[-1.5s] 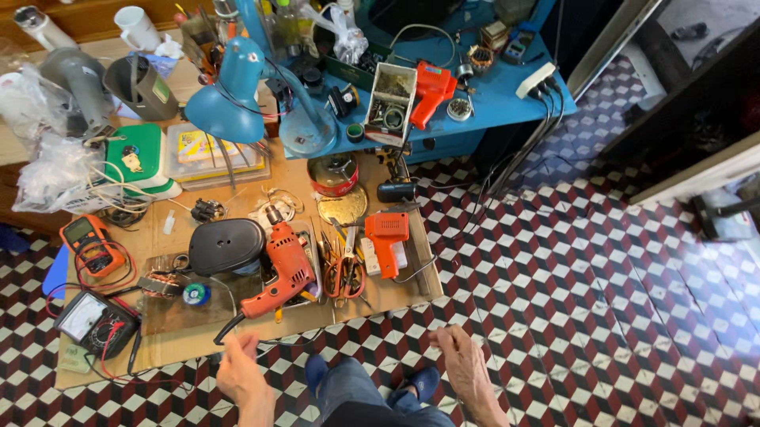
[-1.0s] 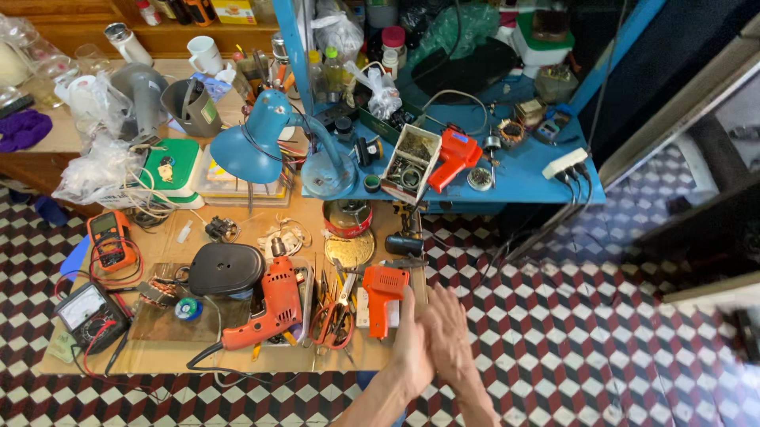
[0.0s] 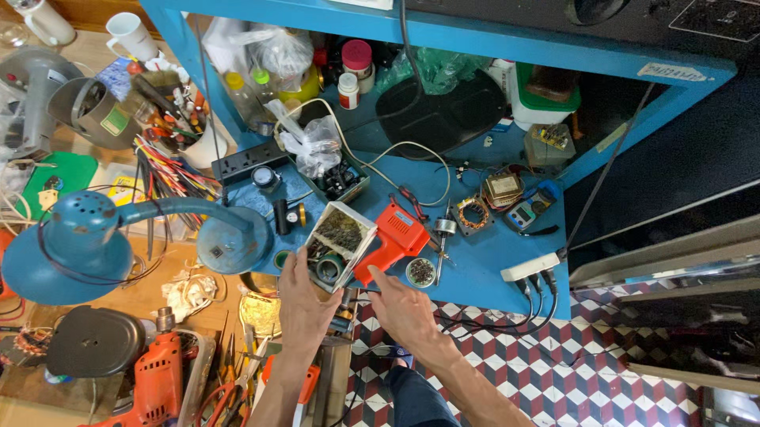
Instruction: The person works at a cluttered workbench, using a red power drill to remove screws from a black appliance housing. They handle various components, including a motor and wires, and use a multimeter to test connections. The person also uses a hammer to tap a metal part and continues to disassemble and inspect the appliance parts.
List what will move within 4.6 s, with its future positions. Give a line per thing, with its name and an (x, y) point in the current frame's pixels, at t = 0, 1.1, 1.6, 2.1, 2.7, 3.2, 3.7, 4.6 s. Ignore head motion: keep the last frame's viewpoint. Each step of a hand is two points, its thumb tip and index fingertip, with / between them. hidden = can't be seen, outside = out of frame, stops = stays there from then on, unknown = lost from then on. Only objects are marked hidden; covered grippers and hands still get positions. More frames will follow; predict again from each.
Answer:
left hand: (342, 292)/(302, 248) (361, 272)/(316, 242) (358, 282)/(314, 246) (366, 283)/(321, 242) (373, 282)/(330, 241) (346, 342)/(342, 328) outside outside
right hand: (369, 297)/(374, 268) (373, 277)/(374, 250) (371, 272)/(372, 258) (376, 269)/(378, 246) (385, 263)/(384, 235) (388, 273)/(390, 237) (314, 416)/(320, 376) outside

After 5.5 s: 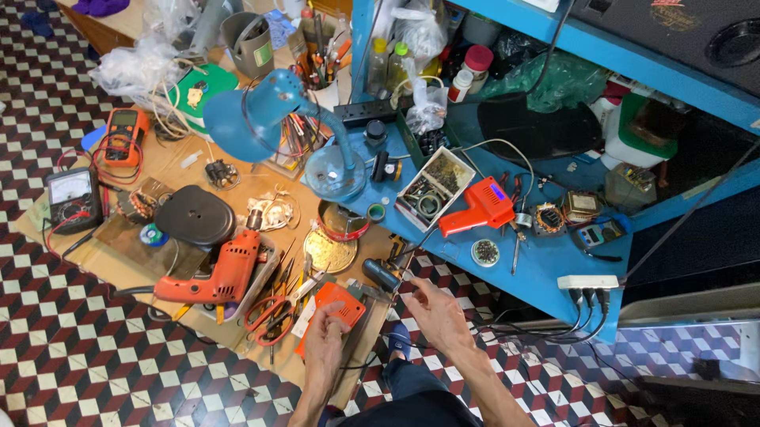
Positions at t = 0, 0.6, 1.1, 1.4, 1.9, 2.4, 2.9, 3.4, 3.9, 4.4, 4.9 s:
small knotted plastic bag: (425, 111) (415, 107) (457, 108) (423, 125) stops
left hand: (336, 323)/(340, 306) (364, 277)/(351, 273) (380, 248)/(370, 247) (382, 245)/(366, 240) (403, 249)/(389, 238) (398, 286)/(395, 277) (393, 299)/(390, 293) (421, 295)/(417, 288) (415, 321)/(412, 312) (385, 340)/(382, 336) (316, 342)/(294, 326)
right hand: (407, 296)/(412, 277) (407, 121)/(414, 100) (467, 98)/(466, 95) (425, 126)/(439, 105) (411, 134)/(426, 115) (492, 269)/(495, 262) (512, 249)/(524, 245) (517, 246)/(525, 247) (507, 248)/(516, 239) (488, 253)/(503, 241) (415, 282)/(425, 259)

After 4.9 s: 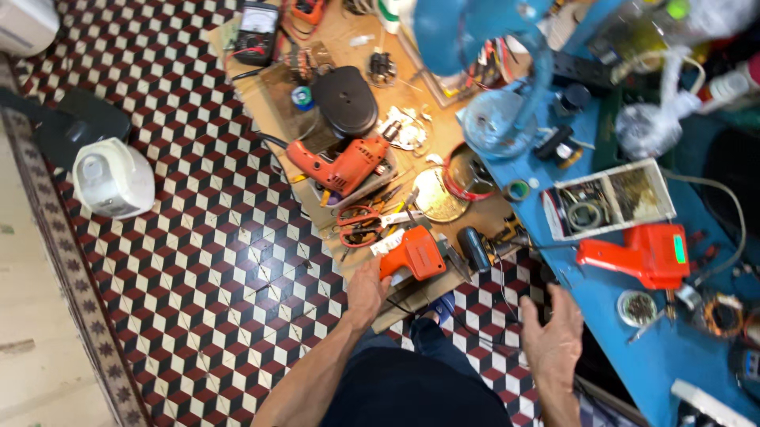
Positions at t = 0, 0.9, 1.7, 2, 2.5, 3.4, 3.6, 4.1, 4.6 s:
left hand: (391, 280)/(380, 255) (342, 375)/(355, 377) outside outside outside (108, 222)/(130, 218) (97, 178)/(124, 183) (164, 83)/(196, 112) outside
right hand: (525, 301)/(553, 286) (377, 345)/(392, 340) outside outside outside (87, 212)/(109, 234) (89, 186)/(109, 207) (163, 99)/(171, 121) outside/(269, 19)

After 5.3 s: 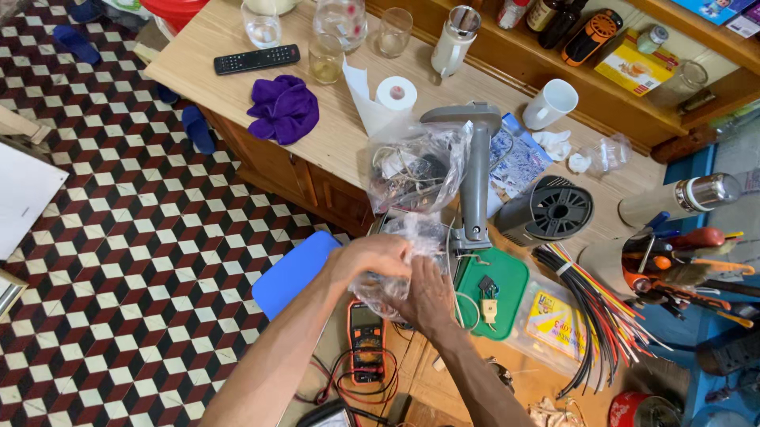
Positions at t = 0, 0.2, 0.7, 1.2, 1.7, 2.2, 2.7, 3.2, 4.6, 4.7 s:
gray fan stand column with cord: (475, 166) (475, 166) (475, 166) (475, 166) (475, 166) (475, 166) (494, 142) (745, 383) outside outside
crumpled clear plastic bag: (398, 263) (400, 257) (406, 241) (408, 286) stops
clear plastic bag of wires and parts: (416, 168) (427, 161) (397, 160) (404, 163) (421, 238) (400, 247) (402, 250) (420, 249) (406, 270) (406, 270)
left hand: (407, 273)/(401, 262) (431, 205)/(410, 140) (368, 156)/(368, 158) (374, 152)/(391, 151) (419, 229)/(413, 227) (411, 279)/(423, 248) (414, 272)/(423, 244) (425, 291)/(423, 254) outside outside
right hand: (383, 298)/(409, 262) (399, 295)/(398, 279) (403, 269)/(408, 270) (402, 168)/(441, 140) (422, 262)/(423, 252) (439, 276)/(432, 275) (474, 198)/(506, 182) outside/(665, 418) outside outside

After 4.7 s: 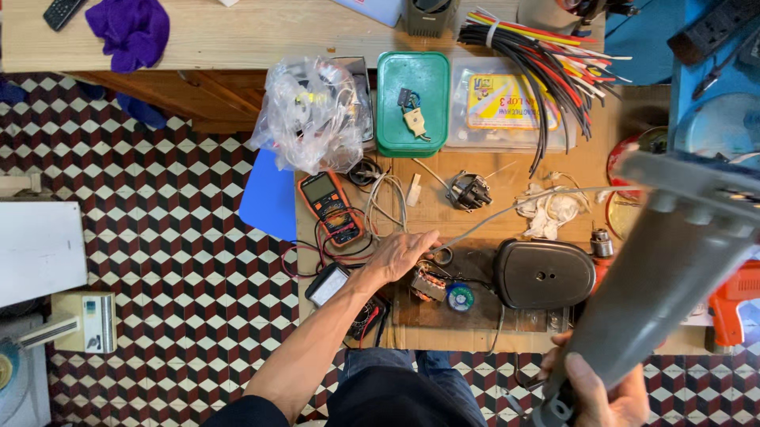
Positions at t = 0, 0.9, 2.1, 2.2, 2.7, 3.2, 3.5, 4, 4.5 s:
gray fan stand column with cord: (647, 279) (734, 357) outside outside outside outside outside (206, 343) (213, 269)
left hand: (430, 241)/(432, 249) outside/(252, 375) outside outside outside outside outside (210, 371)/(158, 351) (210, 266)/(179, 253)
right hand: (576, 363)/(579, 338) outside outside outside outside outside outside outside (209, 357)/(223, 303)

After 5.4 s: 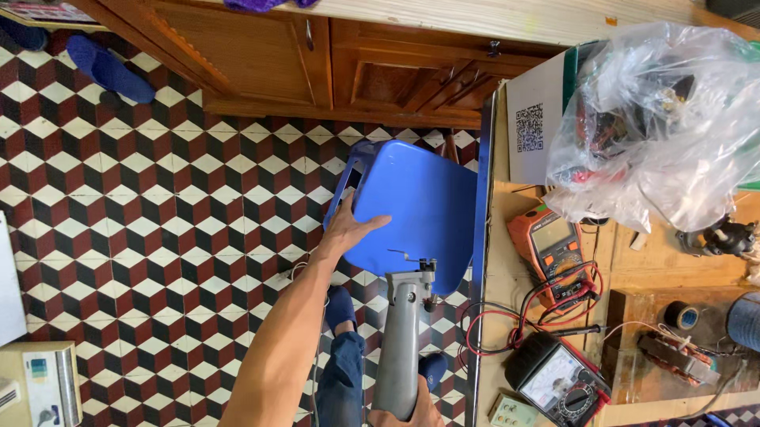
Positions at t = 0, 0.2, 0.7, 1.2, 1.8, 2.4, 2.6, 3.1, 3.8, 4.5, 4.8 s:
gray fan stand column with cord: (400, 356) (398, 340) (346, 257) (363, 259) stops
blue plastic stool: (410, 213) (385, 255) (356, 260) (372, 266) stops
left hand: (387, 222)/(350, 191) (356, 275)/(329, 242) (324, 293)/(299, 272) (467, 381)/(453, 350) outside/(500, 410) outside/(514, 418) outside/(551, 423) (710, 379)/(686, 341) outside outside outside
right hand: (379, 403)/(407, 371) (377, 396)/(382, 362) (343, 292)/(381, 261) outside outside outside outside outside outside outside outside

